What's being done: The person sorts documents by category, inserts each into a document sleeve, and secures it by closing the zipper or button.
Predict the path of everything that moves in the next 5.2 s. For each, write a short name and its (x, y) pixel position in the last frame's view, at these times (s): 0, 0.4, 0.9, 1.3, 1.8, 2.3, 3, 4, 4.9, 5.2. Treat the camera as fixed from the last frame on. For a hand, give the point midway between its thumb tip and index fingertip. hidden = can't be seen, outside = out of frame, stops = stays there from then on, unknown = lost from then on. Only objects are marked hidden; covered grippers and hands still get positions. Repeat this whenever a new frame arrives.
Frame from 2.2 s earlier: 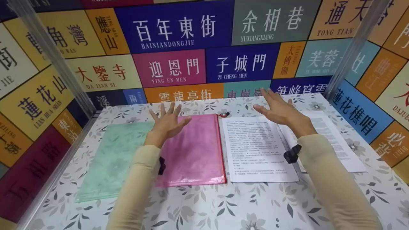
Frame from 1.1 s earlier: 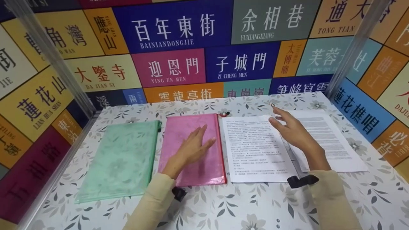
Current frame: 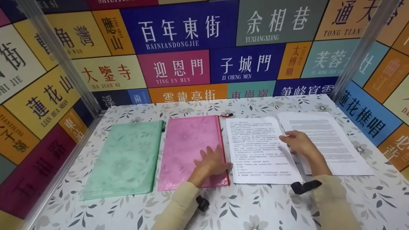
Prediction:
pink zipper document sleeve: (193, 151) (193, 151) (192, 151) (191, 151) (191, 151) (191, 151) (189, 150) (189, 151) (187, 151) (185, 148)
stack of pages with Chinese text: (261, 149) (261, 150) (260, 150) (260, 150) (260, 149) (260, 149) (258, 151) (253, 149) (255, 139) (258, 133)
left hand: (229, 151) (229, 155) (226, 150) (224, 153) (222, 148) (222, 147) (216, 146) (214, 145) (212, 144) (206, 136)
right hand: (287, 131) (286, 139) (286, 144) (286, 146) (285, 146) (285, 144) (287, 137) (282, 136) (286, 128) (289, 123)

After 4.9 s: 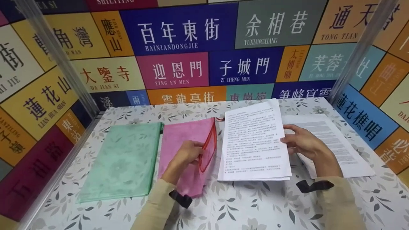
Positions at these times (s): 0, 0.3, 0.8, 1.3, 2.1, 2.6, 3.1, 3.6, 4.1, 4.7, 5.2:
stack of pages with Chinese text: (254, 142) (256, 135) (256, 132) (253, 127) (241, 143) (244, 147) (244, 146) (237, 141) (237, 139) stops
left hand: (210, 146) (205, 138) (200, 138) (201, 140) (204, 142) (205, 143) (205, 144) (206, 147) (207, 146) (207, 146) (213, 153)
right hand: (284, 130) (287, 126) (288, 123) (286, 120) (270, 129) (274, 131) (271, 130) (265, 122) (263, 118) (259, 116) (253, 112)

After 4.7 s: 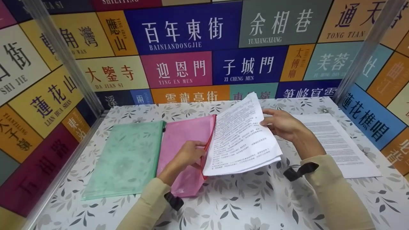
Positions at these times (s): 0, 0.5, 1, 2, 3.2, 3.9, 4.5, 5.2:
stack of pages with Chinese text: (240, 138) (238, 138) (238, 140) (237, 139) (230, 143) (230, 146) (227, 145) (223, 145)
left hand: (211, 145) (216, 152) (218, 153) (215, 151) (213, 144) (213, 146) stops
right hand: (262, 115) (257, 111) (255, 113) (258, 113) (252, 124) (250, 130) (252, 129) (247, 129)

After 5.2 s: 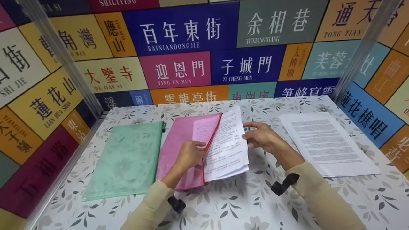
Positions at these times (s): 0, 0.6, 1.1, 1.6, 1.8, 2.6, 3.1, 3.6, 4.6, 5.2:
pink zipper document sleeve: (187, 149) (186, 148) (194, 144) (194, 144) (195, 144) (197, 146) (198, 144) (202, 140) (206, 136) (207, 135)
stack of pages with Chinese text: (222, 145) (221, 142) (217, 140) (212, 140) (209, 140) (202, 145) (200, 143) (203, 139) (207, 136) (207, 135)
left hand: (210, 146) (211, 149) (220, 141) (218, 141) (218, 140) (218, 142) (218, 141) (215, 144) (203, 146) (201, 146)
right hand: (246, 129) (246, 127) (241, 128) (235, 127) (232, 128) (224, 134) (227, 129) (249, 111) (253, 115) (251, 121)

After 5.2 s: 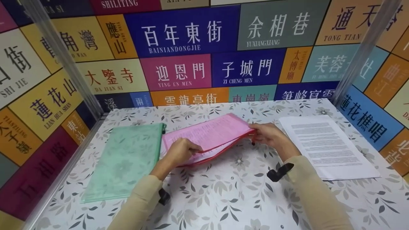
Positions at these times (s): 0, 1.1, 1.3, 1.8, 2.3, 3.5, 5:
pink zipper document sleeve: (207, 137) (209, 133) (207, 133) (205, 135) (204, 135) (205, 135) (215, 133)
stack of pages with Chinese text: (208, 137) (209, 132) (208, 133) (206, 134) (204, 134) (206, 134) (216, 132)
left hand: (201, 148) (218, 139) (230, 141) (244, 146) (250, 145) (244, 143) (212, 149)
right hand: (252, 124) (248, 125) (247, 126) (244, 129) (243, 129) (246, 128) (256, 130)

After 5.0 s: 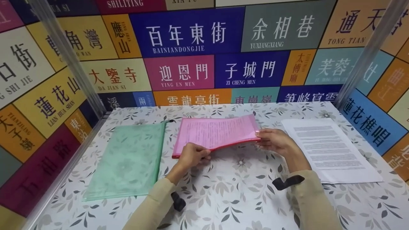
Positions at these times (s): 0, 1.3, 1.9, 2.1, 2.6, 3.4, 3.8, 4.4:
pink zipper document sleeve: (217, 134) (232, 132) (233, 132) (233, 131) (235, 127) (236, 119) stops
stack of pages with Chinese text: (218, 133) (232, 132) (234, 131) (233, 130) (236, 126) (237, 119) stops
left hand: (214, 149) (181, 153) (188, 148) (190, 145) (198, 136) (204, 126) (206, 126) (196, 126)
right hand: (259, 131) (278, 128) (279, 126) (280, 127) (282, 123) (282, 119) (282, 123) (291, 125)

